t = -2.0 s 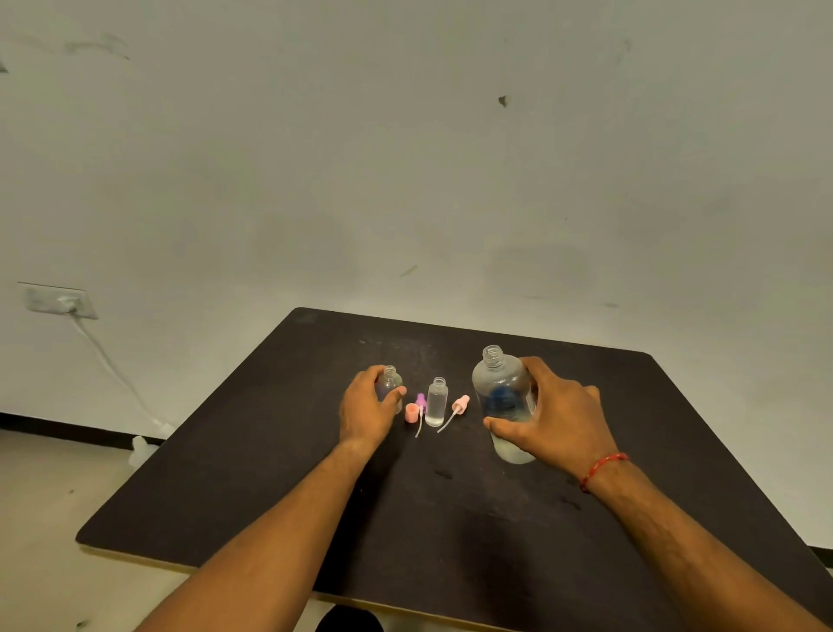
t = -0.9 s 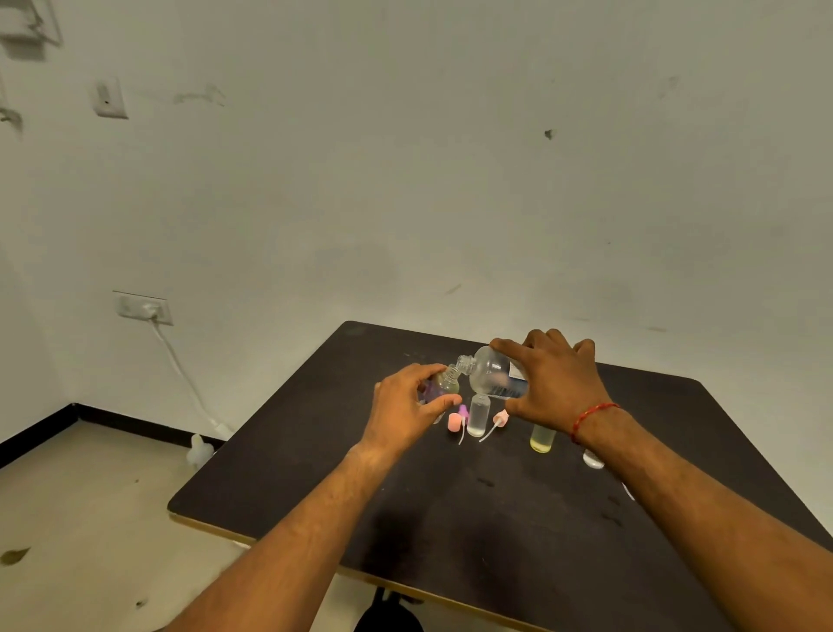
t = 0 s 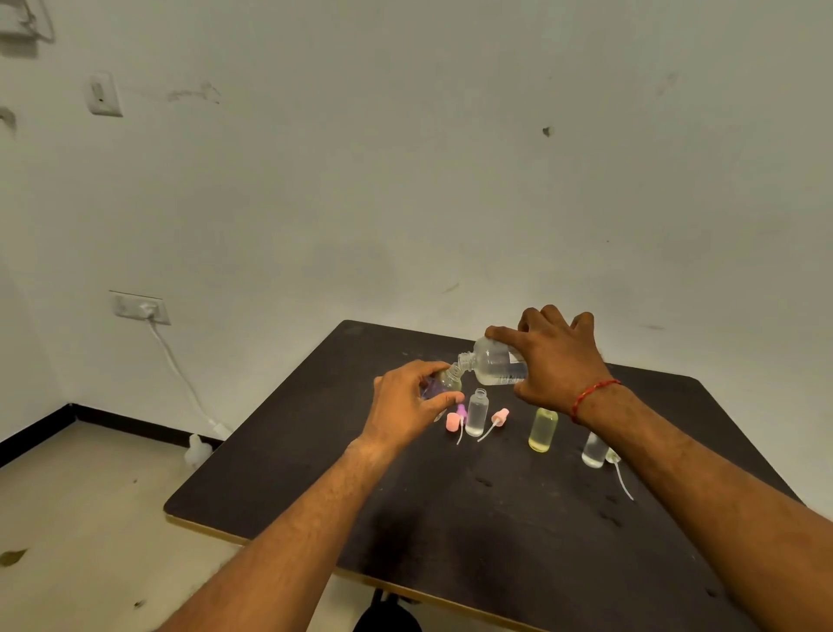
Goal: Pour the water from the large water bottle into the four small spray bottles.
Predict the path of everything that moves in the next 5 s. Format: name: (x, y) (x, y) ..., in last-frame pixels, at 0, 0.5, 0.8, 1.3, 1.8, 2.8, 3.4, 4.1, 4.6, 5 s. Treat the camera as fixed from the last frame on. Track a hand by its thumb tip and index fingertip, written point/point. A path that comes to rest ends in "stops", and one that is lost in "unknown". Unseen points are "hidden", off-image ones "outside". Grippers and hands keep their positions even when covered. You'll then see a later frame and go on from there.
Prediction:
large clear water bottle: (508, 362) (504, 359) (504, 358) (504, 355) (504, 354) (505, 351) (504, 351) (528, 396) (548, 426) (568, 439)
small purple-tinted bottle: (442, 384) (442, 384) (442, 384) (444, 383) (444, 383) (448, 383) (448, 383) (443, 386) (431, 398) (424, 403)
left hand: (464, 391)/(447, 361) (463, 391)/(447, 361) (465, 390)/(448, 360) (467, 390)/(451, 361) (465, 389)/(450, 360) (468, 389)/(453, 361) (468, 389)/(454, 362) (458, 391)/(444, 363) (440, 403)/(433, 380) (430, 405)/(425, 384)
right hand: (508, 381)/(490, 323) (514, 374)/(485, 324) (513, 373)/(485, 322) (515, 369)/(485, 319) (516, 369)/(484, 318) (521, 365)/(484, 317) (521, 362)/(485, 317) (502, 405)/(532, 362) (523, 436)/(558, 394) (543, 448)/(579, 409)

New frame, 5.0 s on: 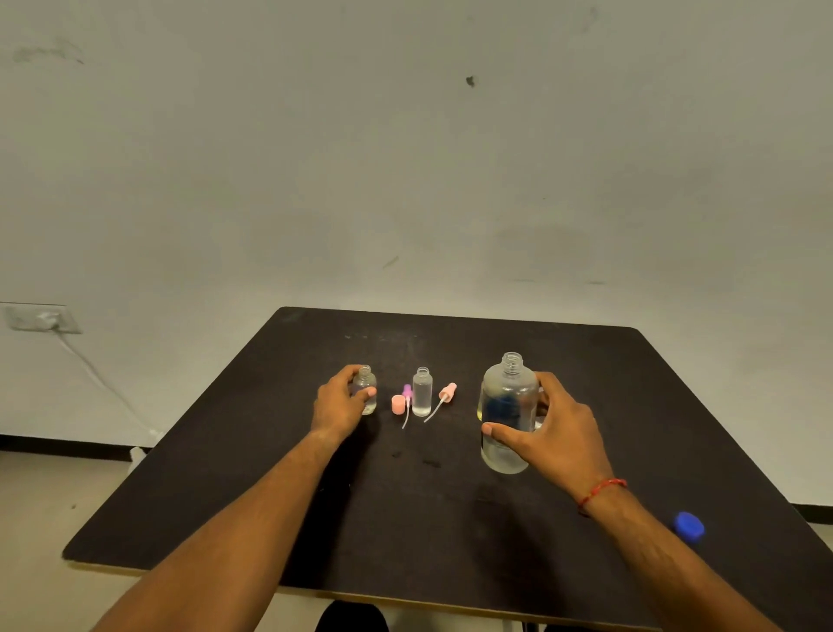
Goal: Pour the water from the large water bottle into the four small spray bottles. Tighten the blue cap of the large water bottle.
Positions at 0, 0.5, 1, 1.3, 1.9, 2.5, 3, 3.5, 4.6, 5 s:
large clear water bottle: (508, 413) (521, 418) (557, 428) (612, 441) (654, 457) (664, 460) stops
blue bottle cap: (689, 526) (689, 526) (689, 526) (689, 526) (689, 526) (692, 526) (726, 462) (709, 410) (695, 410) (688, 407)
left hand: (372, 391)/(366, 369) (367, 393)/(347, 358) (413, 403)/(410, 388) (490, 431)/(487, 415) (583, 454)/(579, 438) (701, 476)/(653, 406) (701, 463)/(681, 411) (704, 464)/(679, 410) (705, 461)/(678, 409) (702, 462)/(687, 414)
right hand: (482, 427)/(517, 381) (495, 432)/(532, 381) (537, 444)/(572, 395) (594, 459)/(632, 414) (638, 470)/(677, 429) (667, 535)/(677, 514) (704, 475)/(727, 449) (708, 424)/(689, 389) (688, 420)/(678, 388) (673, 412)/(694, 409)

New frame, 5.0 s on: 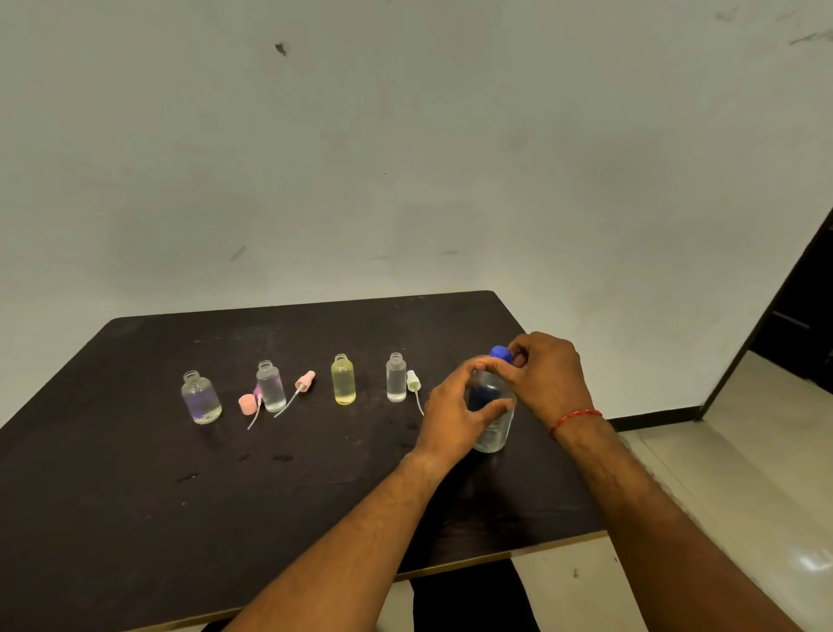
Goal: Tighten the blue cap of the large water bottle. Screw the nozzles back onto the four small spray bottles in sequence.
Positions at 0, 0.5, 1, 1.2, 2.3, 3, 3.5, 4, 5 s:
white spray nozzle: (413, 382) (413, 382) (413, 382) (413, 382) (413, 382) (413, 375) (419, 308) (413, 300) (400, 339)
left hand: (512, 400)/(498, 361) (510, 401)/(497, 359) (512, 400)/(496, 359) (511, 402)/(497, 361) (393, 398)/(381, 383) (406, 383)/(400, 364) (403, 381)/(393, 366) (407, 378)/(396, 359) (410, 376)/(397, 355)
right hand: (488, 361)/(506, 355) (485, 363)/(504, 354) (488, 362)/(497, 345) (485, 359)/(504, 354) (415, 366)/(417, 350) (408, 382)/(417, 377) (414, 316)/(416, 300) (405, 310)/(414, 289) (390, 352)/(396, 331)

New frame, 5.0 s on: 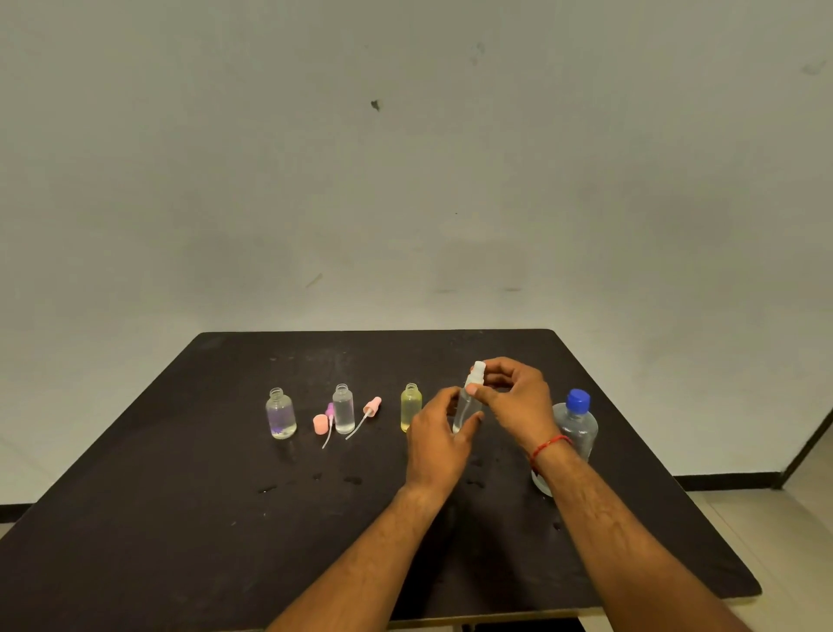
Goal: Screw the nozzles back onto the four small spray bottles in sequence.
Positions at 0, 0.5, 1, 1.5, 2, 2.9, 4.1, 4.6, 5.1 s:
right hand: (466, 387)/(474, 367) (470, 388)/(468, 365) (476, 391)/(467, 370) (460, 388)/(484, 362) (463, 386)/(485, 355) (470, 386)/(483, 348) (473, 390)/(481, 349) (470, 383)/(494, 361) (469, 395)/(483, 376)

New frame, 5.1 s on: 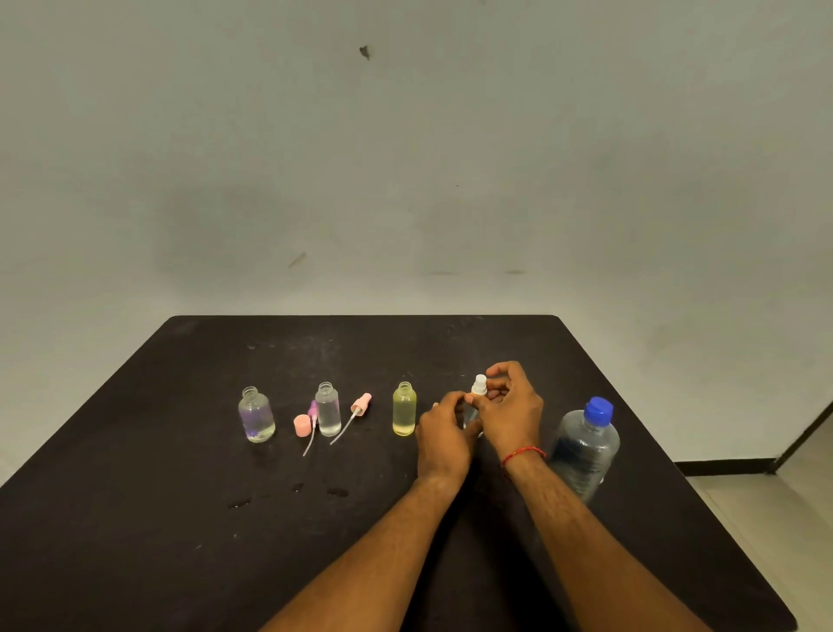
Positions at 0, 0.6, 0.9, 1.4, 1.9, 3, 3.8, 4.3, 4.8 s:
pink spray nozzle: (361, 405) (361, 405) (361, 405) (361, 405) (359, 405) (390, 369) (456, 345) (418, 361) (404, 373)
left hand: (477, 418)/(474, 398) (452, 428)/(435, 410) (405, 430)/(402, 423) (340, 437)/(338, 432) (340, 435)/(341, 442) (371, 432)/(375, 432) (419, 414)/(408, 402) (417, 419)/(407, 402) (413, 413)/(405, 397)
right hand: (470, 396)/(486, 375) (473, 400)/(491, 381) (429, 422)/(427, 408) (388, 431)/(393, 425) (403, 430)/(411, 421) (384, 379)/(396, 370) (442, 347)/(452, 338) (406, 365)/(408, 355) (387, 387)/(397, 379)

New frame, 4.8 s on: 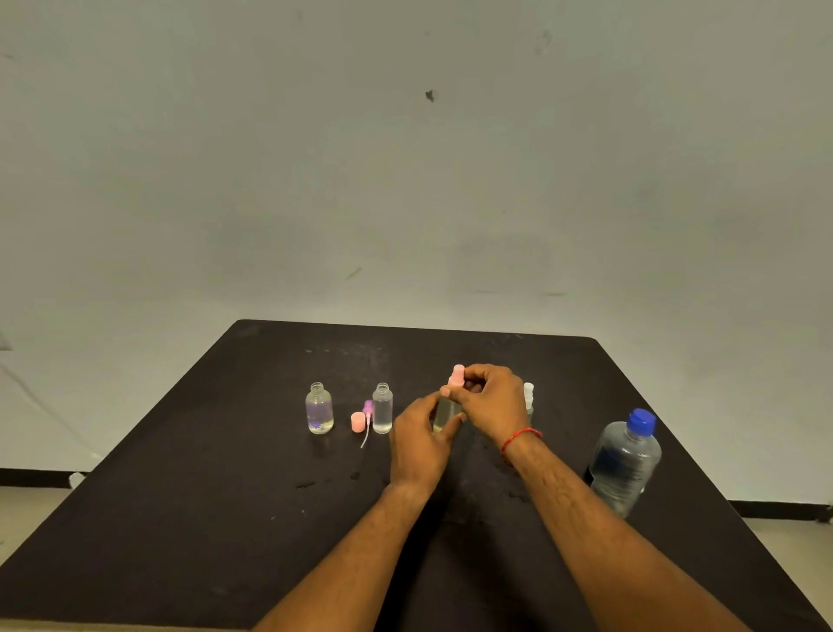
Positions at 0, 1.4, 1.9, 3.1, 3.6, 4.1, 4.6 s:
left hand: (462, 415)/(455, 400) (464, 411)/(453, 391) (466, 413)/(457, 392) (473, 421)/(470, 415) (466, 427)/(449, 402) (378, 418)/(382, 421) (354, 412)/(356, 406)
right hand: (441, 389)/(450, 382) (453, 379)/(455, 347) (452, 385)/(458, 349) (466, 400)/(469, 373) (473, 404)/(475, 379) (426, 421)/(428, 408) (388, 415)/(402, 390)

